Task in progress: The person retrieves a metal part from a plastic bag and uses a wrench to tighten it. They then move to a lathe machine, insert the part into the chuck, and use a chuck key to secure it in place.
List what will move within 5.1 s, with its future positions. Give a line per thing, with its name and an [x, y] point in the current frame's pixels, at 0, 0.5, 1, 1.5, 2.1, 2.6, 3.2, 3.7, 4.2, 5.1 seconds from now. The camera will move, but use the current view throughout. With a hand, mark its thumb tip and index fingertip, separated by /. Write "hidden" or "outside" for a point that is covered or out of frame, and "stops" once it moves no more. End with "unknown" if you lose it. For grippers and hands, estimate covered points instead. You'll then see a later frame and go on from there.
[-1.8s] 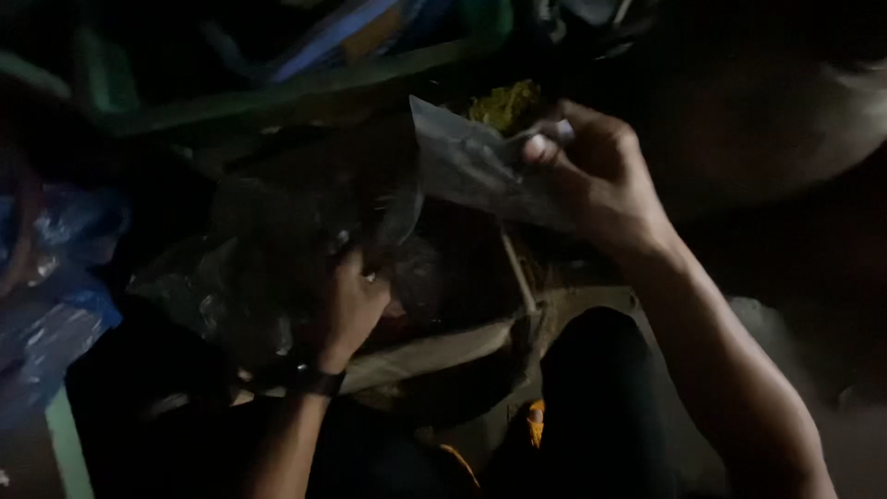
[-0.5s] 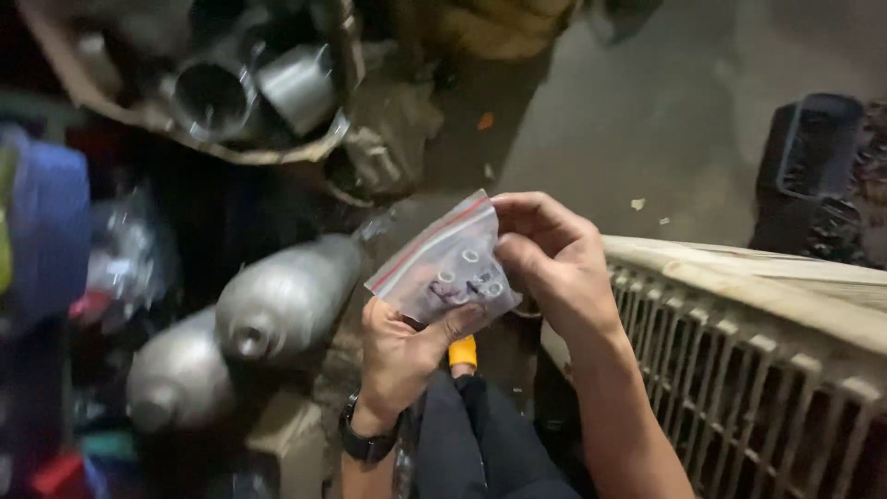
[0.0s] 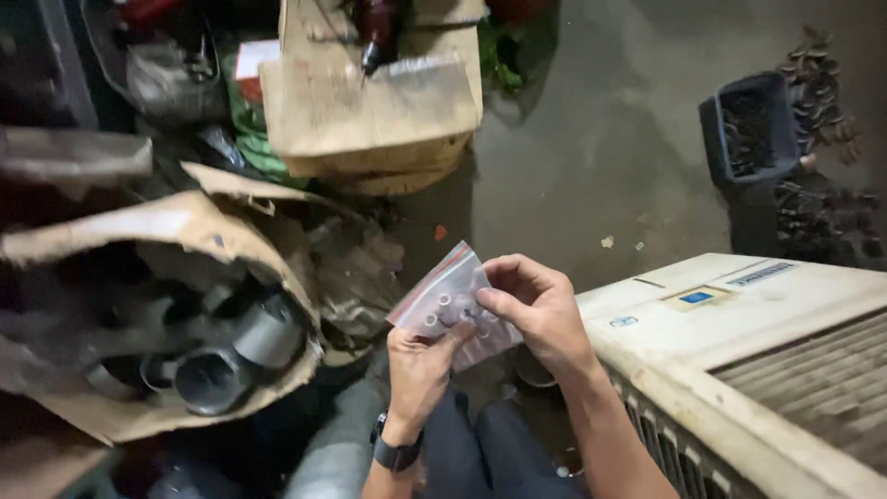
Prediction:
small zip bag of metal pins: [455, 308] outside outside outside outside outside hidden hidden hidden hidden
left hand: [472, 325]/[464, 295] [781, 53]/[781, 20] outside outside outside outside unknown
right hand: [482, 296]/[479, 277] [823, 42]/[805, 19] outside outside outside outside unknown

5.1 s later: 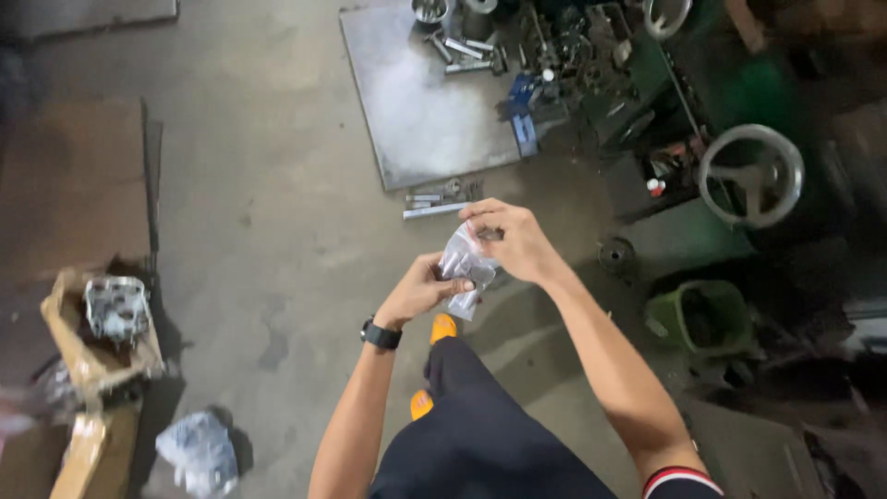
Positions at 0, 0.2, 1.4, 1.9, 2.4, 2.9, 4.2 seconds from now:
small zip bag of metal pins: [467, 266] [463, 169] [468, 40] [459, 56] stops
left hand: [470, 286]/[474, 268] [465, 191]/[467, 180] [464, 40]/[467, 39] [454, 56]/[454, 53] outside outside outside
right hand: [477, 240]/[473, 232] [474, 128]/[475, 125] [475, 49]/[473, 46] [480, 64]/[482, 62] outside outside outside

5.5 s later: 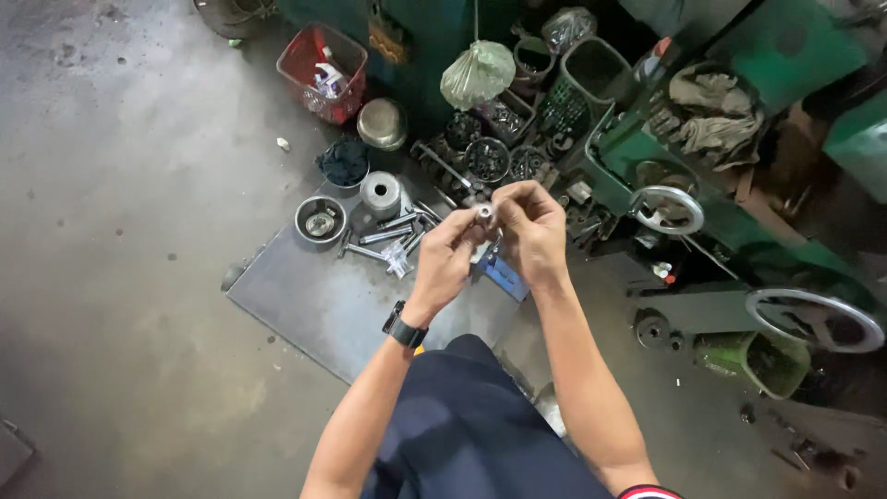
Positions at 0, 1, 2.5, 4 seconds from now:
small shiny steel pin: [485, 213] [466, 204] [499, 228] [732, 246]
left hand: [482, 232]/[487, 213] [461, 222]/[465, 202] [498, 240]/[503, 226] [824, 76]/[819, 61]
right hand: [510, 201]/[511, 200] [481, 201]/[475, 195] [518, 212]/[514, 215] [733, 251]/[719, 242]

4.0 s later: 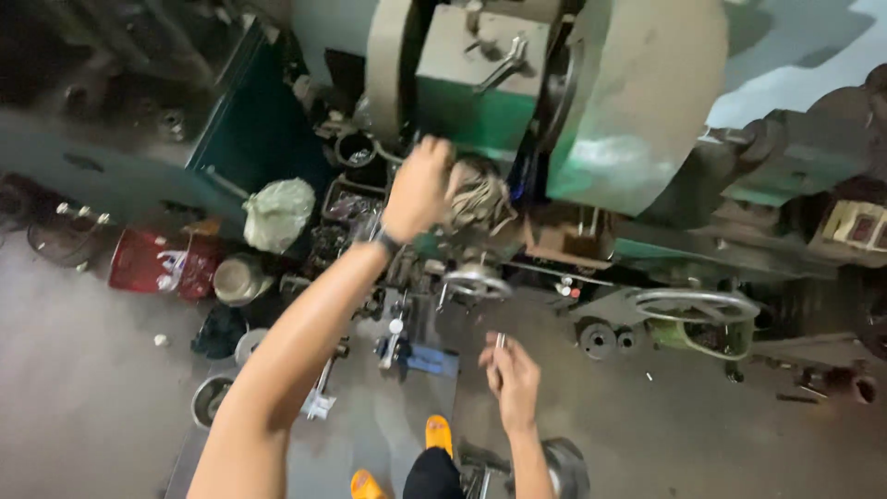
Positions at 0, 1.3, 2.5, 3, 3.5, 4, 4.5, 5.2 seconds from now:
small shiny steel pin: [500, 341] [344, 310] [158, 493] outside [154, 492] [172, 485] [167, 481] [197, 473]
dark connecting rod with bearing: hidden [313, 365] outside outside outside outside [192, 497] [201, 497]
left hand: [462, 169]/[449, 157] [308, 382]/[296, 375] outside outside outside outside outside outside/[200, 494]
right hand: [499, 349]/[490, 339] [347, 313]/[335, 324] outside/[168, 481] outside [166, 497]/[167, 476] [183, 489]/[183, 471] [175, 480]/[180, 466] [204, 481]/[199, 460]

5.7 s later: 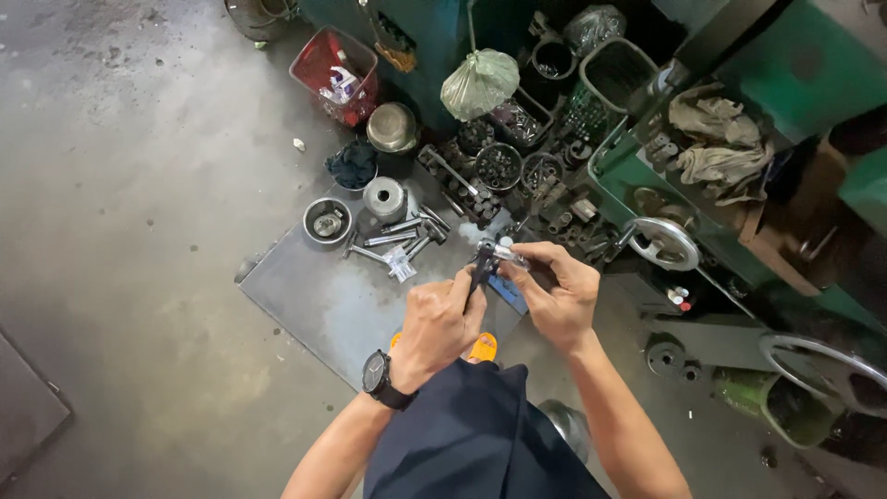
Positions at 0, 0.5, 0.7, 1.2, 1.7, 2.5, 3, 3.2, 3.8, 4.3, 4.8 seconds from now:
small shiny steel pin: [506, 254] [484, 248] [468, 247] [477, 252] [478, 262] [455, 269] [446, 264] [446, 262] [451, 262] [462, 267] [477, 267]
dark connecting rod with bearing: [478, 274] [464, 275] [452, 273] [467, 281] [468, 284] [452, 304] [446, 296] [447, 296] [455, 296] [460, 299] [471, 298]
left hand: [480, 288]/[475, 273] [474, 286]/[468, 278] [457, 281]/[466, 270] [471, 291]/[469, 271] [474, 295]/[471, 307] [457, 289]/[465, 317] [425, 282]/[447, 332] [429, 280]/[452, 324] [438, 277]/[462, 316] [443, 283]/[458, 337] [453, 283]/[476, 326]
right hand: [509, 264]/[515, 251] [513, 261]/[522, 258] [548, 255]/[555, 258] [491, 267]/[494, 252] [479, 286]/[471, 251] [475, 286]/[474, 252] [472, 275]/[474, 254] [472, 269]/[471, 256] [479, 273]/[478, 255] [491, 264]/[489, 278] [493, 276]/[492, 260]

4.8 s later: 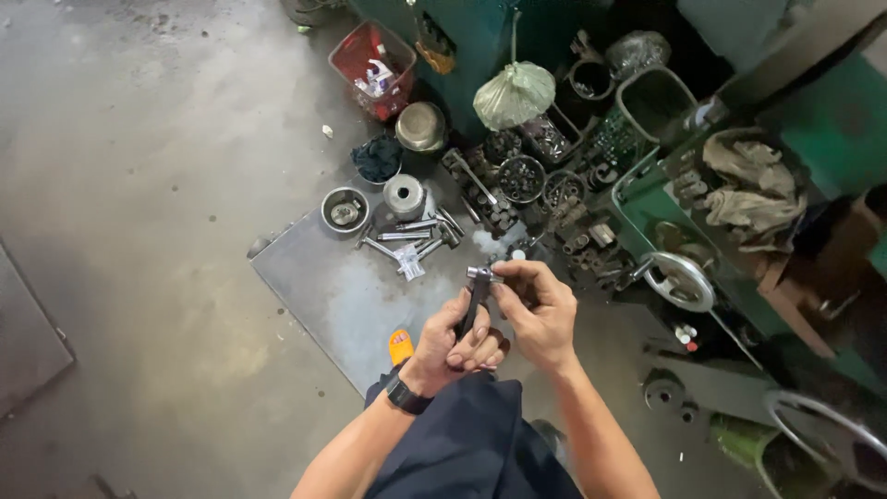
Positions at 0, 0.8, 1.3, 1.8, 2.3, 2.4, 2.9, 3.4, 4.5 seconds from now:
small shiny steel pin: [482, 274] [350, 265] [368, 249] [366, 222] [340, 227] [340, 227] [340, 227] hidden hidden
dark connecting rod with bearing: [473, 305] [383, 310] [392, 278] [338, 276] [342, 261] [342, 259] [330, 265] [344, 255] [388, 219]
left hand: [457, 287]/[474, 333] [374, 299]/[386, 327] [388, 268]/[394, 278] [328, 275]/[341, 276] [334, 256]/[344, 260] [335, 253]/[344, 257] [321, 261]/[331, 264] [346, 251]/[352, 254] [395, 231]/[380, 205]
right hand: [498, 285]/[500, 270] [400, 286]/[398, 274] [406, 259]/[407, 259] [378, 222]/[379, 220] [405, 243]/[409, 237] [397, 252]/[402, 248] [384, 271]/[386, 264] [415, 261]/[414, 259] [540, 166]/[543, 166]

